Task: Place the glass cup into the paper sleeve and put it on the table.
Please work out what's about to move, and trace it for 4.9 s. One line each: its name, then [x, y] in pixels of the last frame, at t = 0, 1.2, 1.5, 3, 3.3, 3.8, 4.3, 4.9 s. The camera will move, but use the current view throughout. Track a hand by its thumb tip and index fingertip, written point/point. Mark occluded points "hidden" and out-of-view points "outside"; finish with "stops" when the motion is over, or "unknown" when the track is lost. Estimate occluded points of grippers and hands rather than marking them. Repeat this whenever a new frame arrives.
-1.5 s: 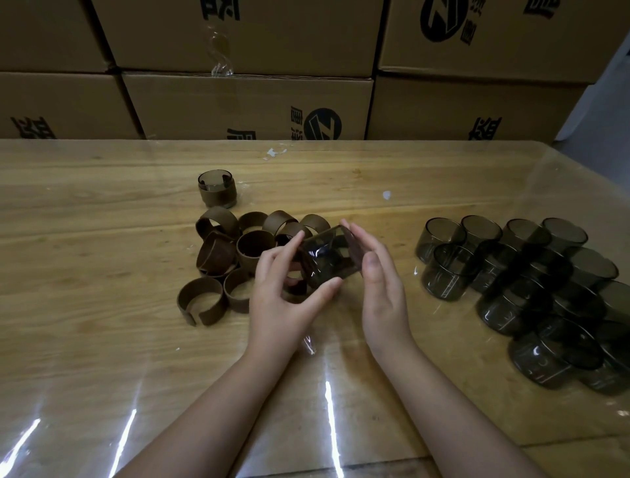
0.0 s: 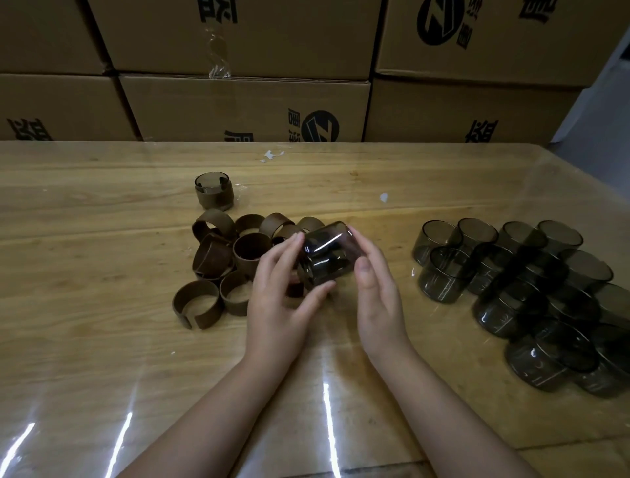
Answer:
smoked glass cup: [329, 254] [311, 261] [332, 245] [313, 272] [329, 277] [300, 276] [330, 306] [325, 302]
left hand: [331, 283]/[299, 231] [291, 271]/[287, 233] [303, 276]/[297, 236] [306, 275]/[295, 235] [342, 297]/[316, 247] [329, 292]/[297, 243] [334, 295]/[328, 268] [309, 281]/[328, 279]
right hand: [356, 258]/[346, 228] [310, 287]/[331, 229] [328, 270]/[356, 230] [319, 275]/[319, 249] [335, 268]/[342, 239] [301, 288]/[316, 232] [359, 255]/[307, 249] [314, 285]/[315, 264]

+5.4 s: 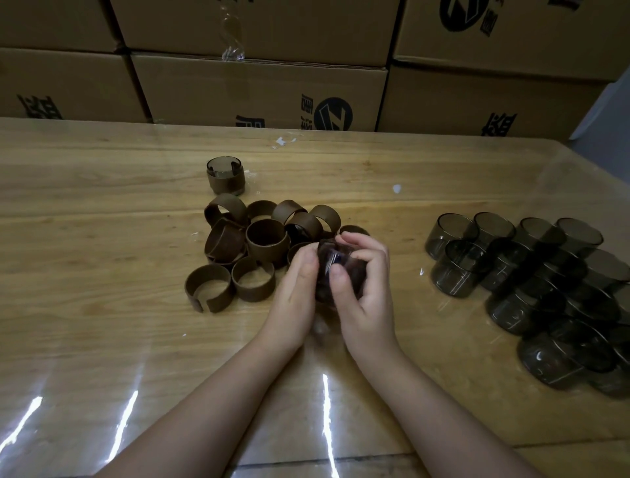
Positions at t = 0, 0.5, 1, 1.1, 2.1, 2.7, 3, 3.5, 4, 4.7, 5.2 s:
smoked glass cup: [340, 272] [332, 290] [337, 278] [347, 271] [304, 246] [320, 242] [319, 244] [320, 250] [331, 260] [339, 261] [339, 260]
brown paper sleeve: [353, 236] [353, 236] [353, 236] [353, 236] [353, 236] [374, 227] [376, 234] [352, 255] [344, 266] [350, 264] [338, 261]
left hand: [315, 251]/[342, 248] [305, 247]/[337, 269] [318, 247]/[340, 265] [342, 270]/[339, 265] [292, 240]/[303, 241] [342, 269]/[307, 211] [340, 267]/[297, 207] [339, 269]/[301, 213] [346, 273]/[320, 229] [357, 284]/[328, 231] [364, 289]/[323, 232]
right hand: [335, 265]/[340, 260] [342, 262]/[344, 240] [361, 251]/[337, 246] [377, 244]/[350, 243] [360, 264]/[358, 235] [386, 233]/[387, 230] [410, 222]/[382, 232] [380, 223]/[337, 233] [367, 241]/[338, 225] [381, 242]/[346, 249] [364, 239]/[333, 243]

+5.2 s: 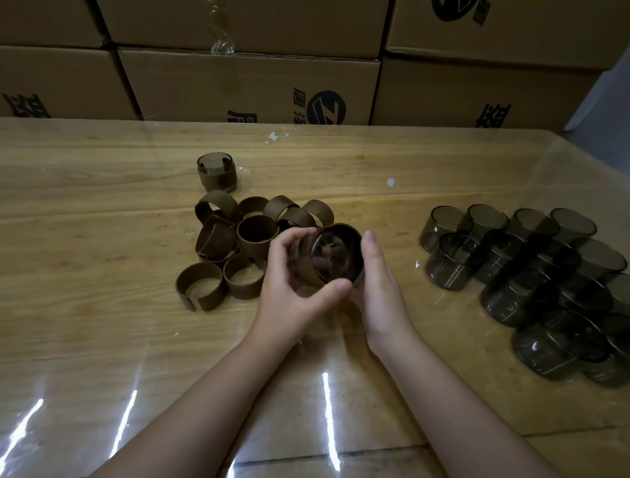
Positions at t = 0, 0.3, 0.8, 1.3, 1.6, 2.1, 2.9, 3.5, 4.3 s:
smoked glass cup: [331, 255] [335, 244] [336, 240] [347, 242] [329, 252] [325, 240] [328, 244] [329, 246] [319, 235]
brown paper sleeve: [328, 256] [335, 246] [336, 241] [347, 242] [332, 242] [325, 240] [328, 246] [329, 247] [319, 236]
left hand: [355, 284]/[314, 228] [324, 248]/[311, 224] [316, 240]/[324, 231] [327, 253]/[334, 234] [340, 269]/[320, 225] [315, 255]/[312, 213] [317, 261]/[307, 215] [320, 260]/[312, 218] [307, 253]/[294, 233]
right hand: [356, 234]/[325, 238] [365, 229]/[336, 233] [365, 225]/[342, 221] [373, 227]/[367, 203] [339, 255]/[352, 207] [339, 250]/[351, 210] [335, 253]/[347, 213] [335, 254]/[347, 217] [326, 254]/[340, 222]

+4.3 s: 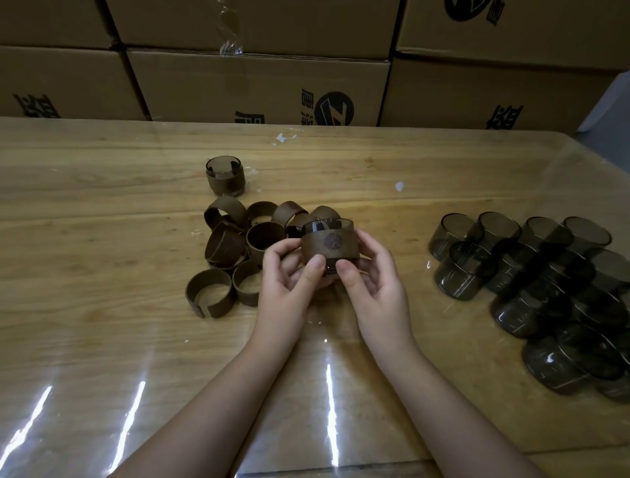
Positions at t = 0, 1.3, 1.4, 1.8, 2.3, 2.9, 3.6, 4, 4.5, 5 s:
smoked glass cup: [330, 246] [338, 238] [338, 237] [318, 206] [274, 156] [262, 174] stops
brown paper sleeve: [330, 246] [338, 242] [338, 242] [318, 215] [276, 161] [263, 180] stops
left hand: [317, 263]/[303, 242] [320, 264]/[307, 227] [331, 264]/[310, 226] [339, 224]/[300, 153] [282, 164]/[269, 163] [269, 181]/[251, 172] [335, 199]/[344, 207] [336, 278]/[343, 303] [332, 270]/[338, 285] [331, 274]/[334, 282]
right hand: [336, 265]/[350, 232] [345, 261]/[365, 224] [345, 261]/[367, 224] [348, 255]/[363, 216] [367, 252]/[357, 234] [364, 252]/[351, 242] [358, 255]/[343, 263] [336, 264]/[332, 284] [330, 263]/[336, 290] [418, 249]/[430, 238]

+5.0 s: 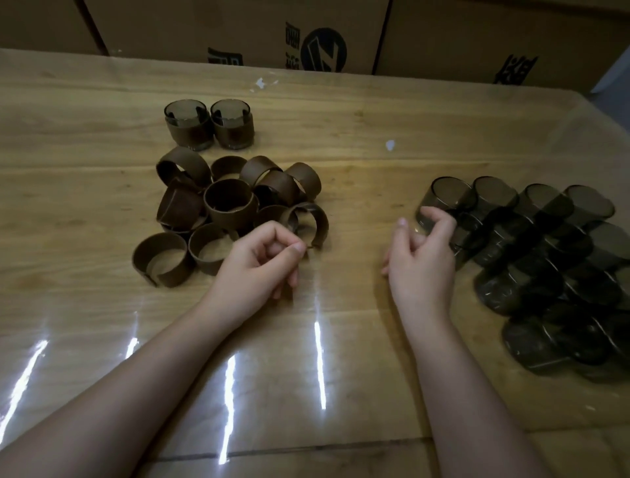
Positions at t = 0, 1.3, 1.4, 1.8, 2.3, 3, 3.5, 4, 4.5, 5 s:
smoked glass cup: [455, 239] [330, 202] [321, 200] [304, 210] [295, 209] [303, 227] [275, 194] [299, 222] [285, 204] [296, 214]
left hand: [301, 242]/[303, 251] [298, 235]/[294, 219] [291, 233]/[281, 199] [302, 246]/[288, 190] [295, 236]/[278, 198] [302, 245]/[292, 204] [284, 227]/[256, 182] [302, 243]/[290, 200] [289, 234]/[262, 184] [298, 235]/[289, 196]
right hand: [401, 216]/[417, 204] [330, 231]/[330, 221] [327, 234]/[321, 217] [332, 229]/[320, 229] [324, 231]/[316, 196] [330, 227]/[331, 184] [327, 229]/[320, 191] [346, 226]/[338, 184] [330, 222]/[316, 193] [349, 225]/[337, 183]

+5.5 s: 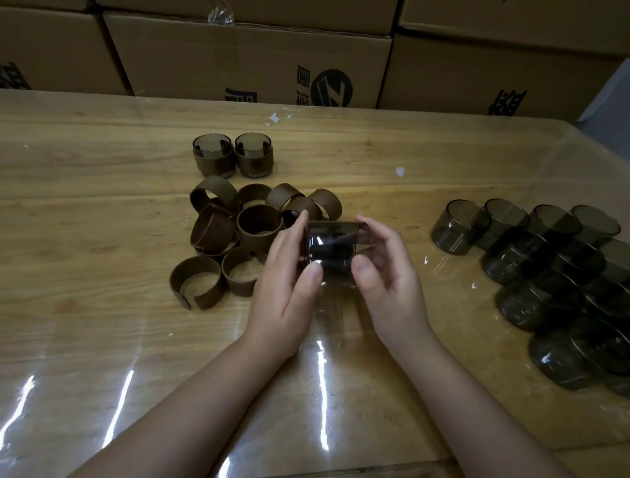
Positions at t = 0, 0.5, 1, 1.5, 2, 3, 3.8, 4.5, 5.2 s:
smoked glass cup: [340, 252] [369, 222] [348, 246] [350, 231] [330, 275] [345, 287] [347, 289] [322, 271] [349, 277]
brown paper sleeve: hidden [330, 240] [330, 240] [330, 240] [330, 240] [330, 240] [330, 240] [330, 240] [401, 217]
left hand: [320, 256]/[312, 211] [342, 268]/[322, 212] [345, 269]/[322, 210] [343, 260]/[324, 218] [338, 270]/[338, 237] [334, 253]/[350, 258] [369, 298]/[346, 240] [333, 268]/[315, 226] [375, 303]/[354, 233]
right hand: [350, 259]/[354, 219] [371, 239]/[400, 204] [348, 260]/[372, 221] [352, 253]/[381, 212] [344, 264]/[334, 242] [331, 278]/[331, 249] [369, 254]/[320, 253] [350, 267]/[340, 255] [398, 220]/[408, 211]

